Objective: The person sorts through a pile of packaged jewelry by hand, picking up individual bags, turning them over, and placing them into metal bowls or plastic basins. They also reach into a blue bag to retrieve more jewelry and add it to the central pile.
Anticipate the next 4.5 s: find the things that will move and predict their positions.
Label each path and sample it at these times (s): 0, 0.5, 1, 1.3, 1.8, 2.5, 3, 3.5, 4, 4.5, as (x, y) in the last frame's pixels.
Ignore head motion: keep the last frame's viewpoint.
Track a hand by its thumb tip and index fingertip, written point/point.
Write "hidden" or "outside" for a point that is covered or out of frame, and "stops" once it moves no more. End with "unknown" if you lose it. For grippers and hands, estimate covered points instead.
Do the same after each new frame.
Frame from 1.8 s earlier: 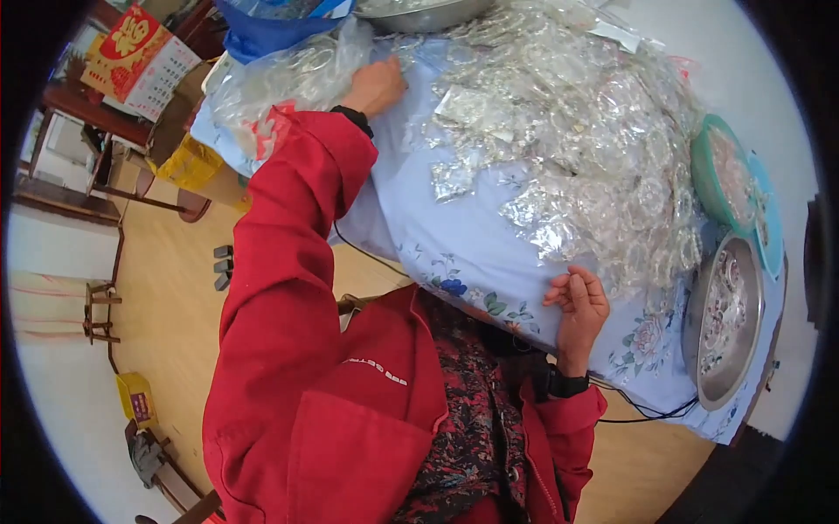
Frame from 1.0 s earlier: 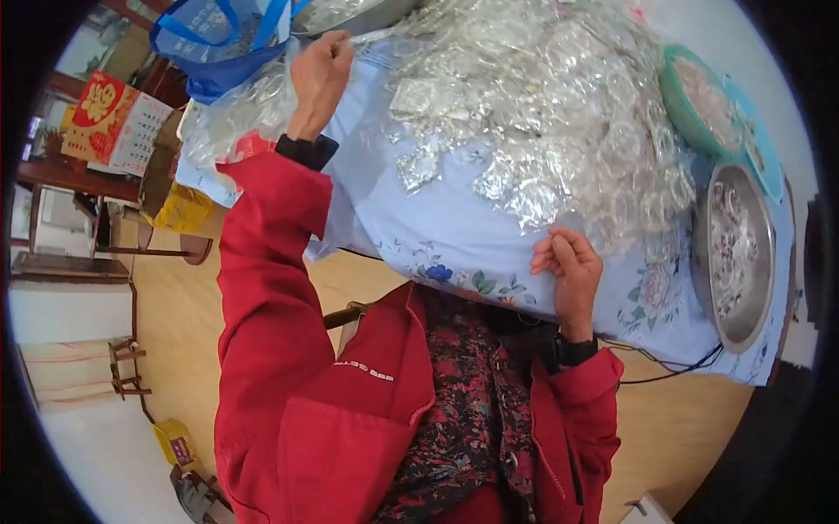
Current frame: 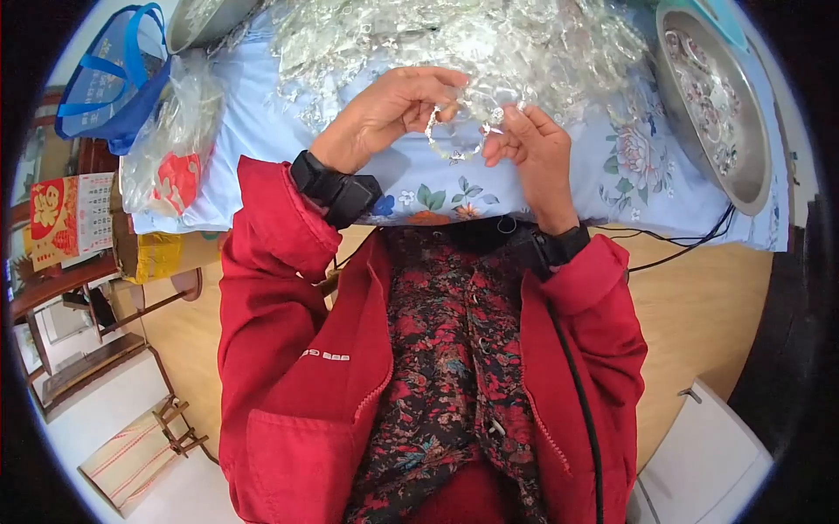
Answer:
bagged clear bracelet with silver beads: (461, 127) (435, 88) (318, 76) (316, 40) (473, 113) (178, 119) (157, 115) hidden hidden hidden
left hand: (450, 91)/(467, 85) (417, 53)/(437, 51) (292, 56)/(319, 46) (289, 12)/(310, 9) (460, 87)/(464, 88) (164, 129)/(172, 122) (150, 129)/(146, 126) (155, 126)/(156, 129) (240, 40)/(233, 40) (236, 46)/(234, 40)
right hand: (511, 111)/(498, 115) (513, 110)/(503, 121) (507, 113)/(499, 122) (513, 115)/(502, 119) (501, 120)/(494, 134) (497, 122)/(487, 114) stops

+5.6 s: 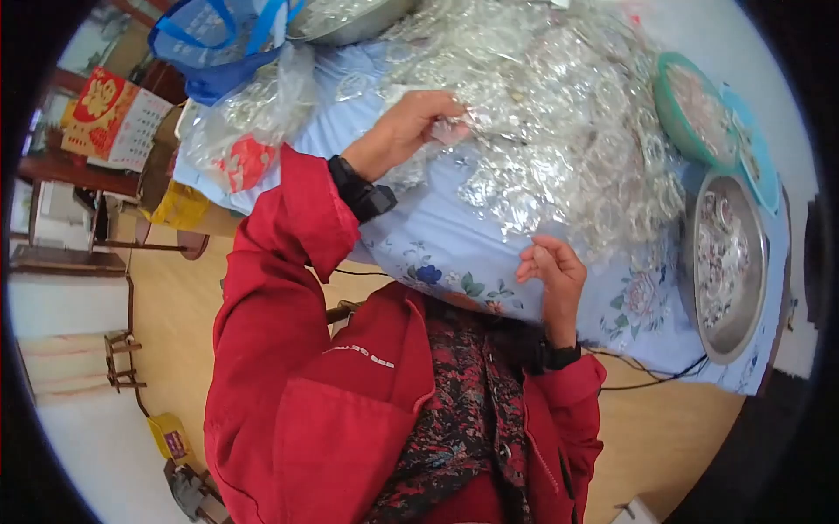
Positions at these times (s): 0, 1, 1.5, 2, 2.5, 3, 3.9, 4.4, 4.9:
bagged clear bead bracelet: hidden (385, 131) (377, 122) (520, 217) (540, 245) (534, 238) outside hidden hidden
left hand: (458, 107)/(462, 118) (395, 107)/(385, 92) (384, 99)/(380, 95) (507, 175)/(511, 178) (546, 218)/(547, 219) (535, 217)/(536, 219) outside (393, 107)/(386, 82) (380, 97)/(383, 92)
right hand: (541, 248)/(533, 239) (540, 248)/(534, 240) (540, 249)/(534, 241) (559, 251)/(548, 241) (567, 247)/(561, 239) (556, 246)/(551, 235) (553, 243)/(546, 234) (551, 245)/(544, 236) unknown

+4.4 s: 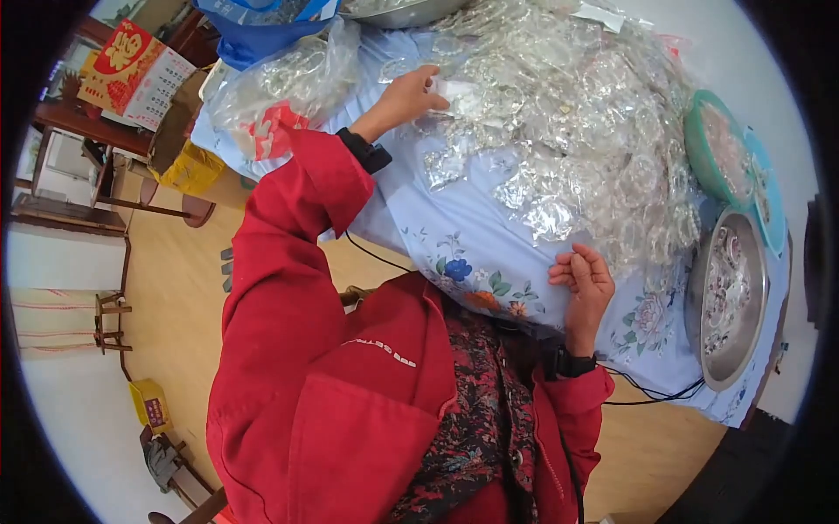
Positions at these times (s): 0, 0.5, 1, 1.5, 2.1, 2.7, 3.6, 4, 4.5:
purple bracelet in white packet: (456, 97) (452, 96) (475, 87) (606, 239) (605, 232) (618, 226) hidden hidden hidden
bagged translucent white bracelet: hidden hidden hidden hidden hidden hidden (643, 179) (641, 189) (617, 175)
left hand: (441, 98)/(436, 72) (430, 86)/(431, 81) (442, 84)/(443, 79) (568, 248)/(579, 237) (588, 223)/(588, 230) (586, 205)/(585, 216) (578, 205)/(586, 212) (577, 205)/(585, 213) (587, 187)/(594, 192)

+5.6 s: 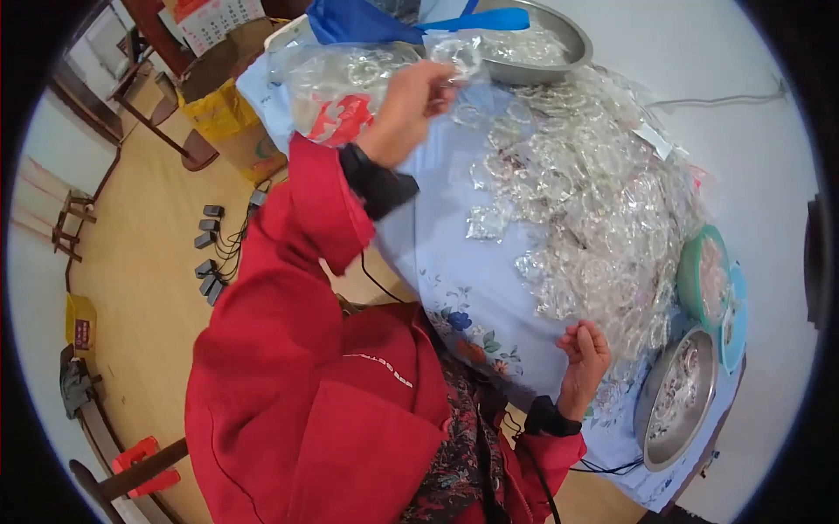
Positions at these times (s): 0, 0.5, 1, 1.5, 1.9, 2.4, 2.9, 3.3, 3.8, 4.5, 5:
bagged translucent white bracelet: (456, 56) (401, 65) (405, 70) (405, 70) hidden hidden hidden hidden hidden hidden hidden
clear plastic bag with red print: (347, 92) (347, 92) (347, 92) (347, 92) (404, 84) (404, 82) (388, 94) (393, 83) (356, 78) stops
blue tote bag: (374, 20) (374, 20) outside (386, 5) outside stops
left hand: (443, 69)/(445, 75) (375, 65)/(372, 63) (373, 37)/(368, 39) (392, 35)/(384, 35) (408, 41)/(398, 41) (388, 0)/(381, 4) (413, 47)/(410, 47) (420, 65)/(420, 51) (461, 79)/(450, 78) (506, 125)/(488, 103) (574, 118)/(586, 83)

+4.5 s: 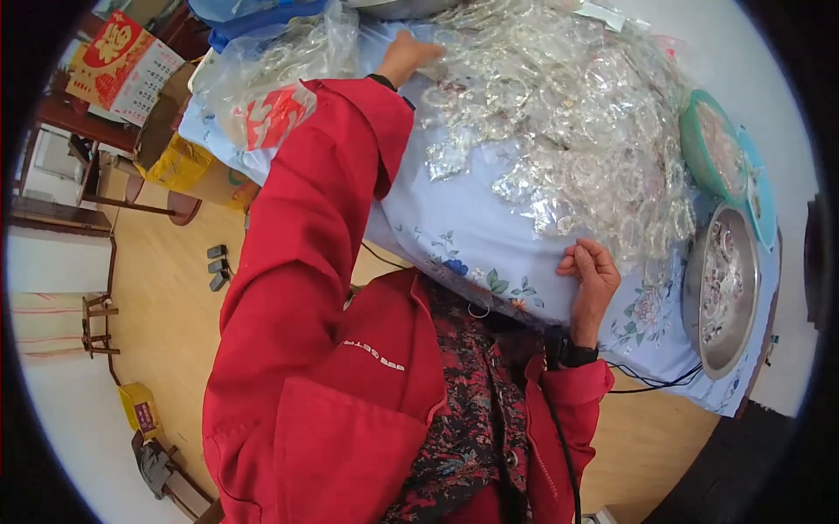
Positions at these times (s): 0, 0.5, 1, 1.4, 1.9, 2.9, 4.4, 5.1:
bagged transparent bracelet: hidden hidden hidden hidden hidden (575, 127) (575, 237) (527, 168)
left hand: (434, 55)/(409, 42) (499, 19)/outside (518, 10)/outside (548, 25)/(567, 19) (612, 147)/(649, 138) (568, 136)/(578, 113) (566, 215)/(572, 212) (512, 159)/(523, 159)
right hand: (582, 249)/(578, 241) (582, 250)/(579, 242) (581, 251)/(577, 243) (580, 250)/(576, 242) (581, 250)/(576, 242) (580, 251)/(576, 242) (587, 254)/(580, 258) (591, 248)/(580, 245)

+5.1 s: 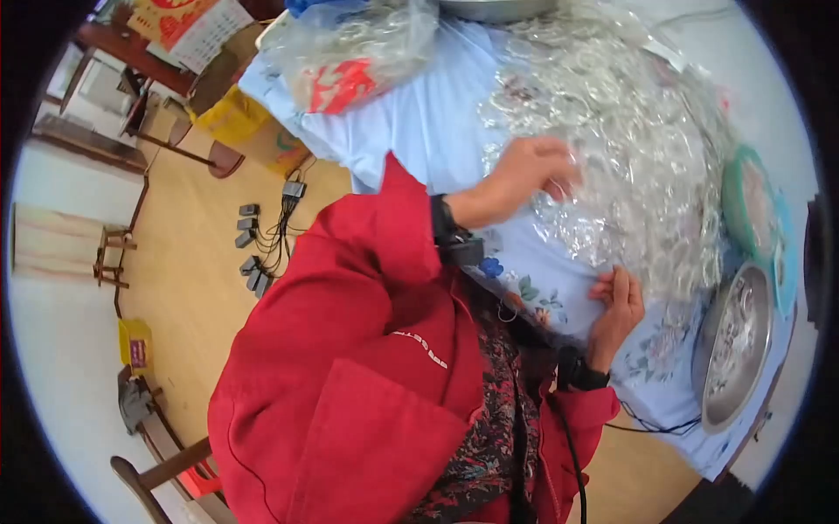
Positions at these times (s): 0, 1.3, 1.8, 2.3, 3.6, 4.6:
bagged pale blue bead bracelet: hidden (507, 159) (536, 173) (592, 236) (549, 145) (539, 177)
left hand: (569, 169)/(578, 172) (499, 171)/(504, 150) (525, 153)/(533, 159) (591, 213)/(591, 222) (545, 140)/(550, 136) (544, 174)/(545, 164)

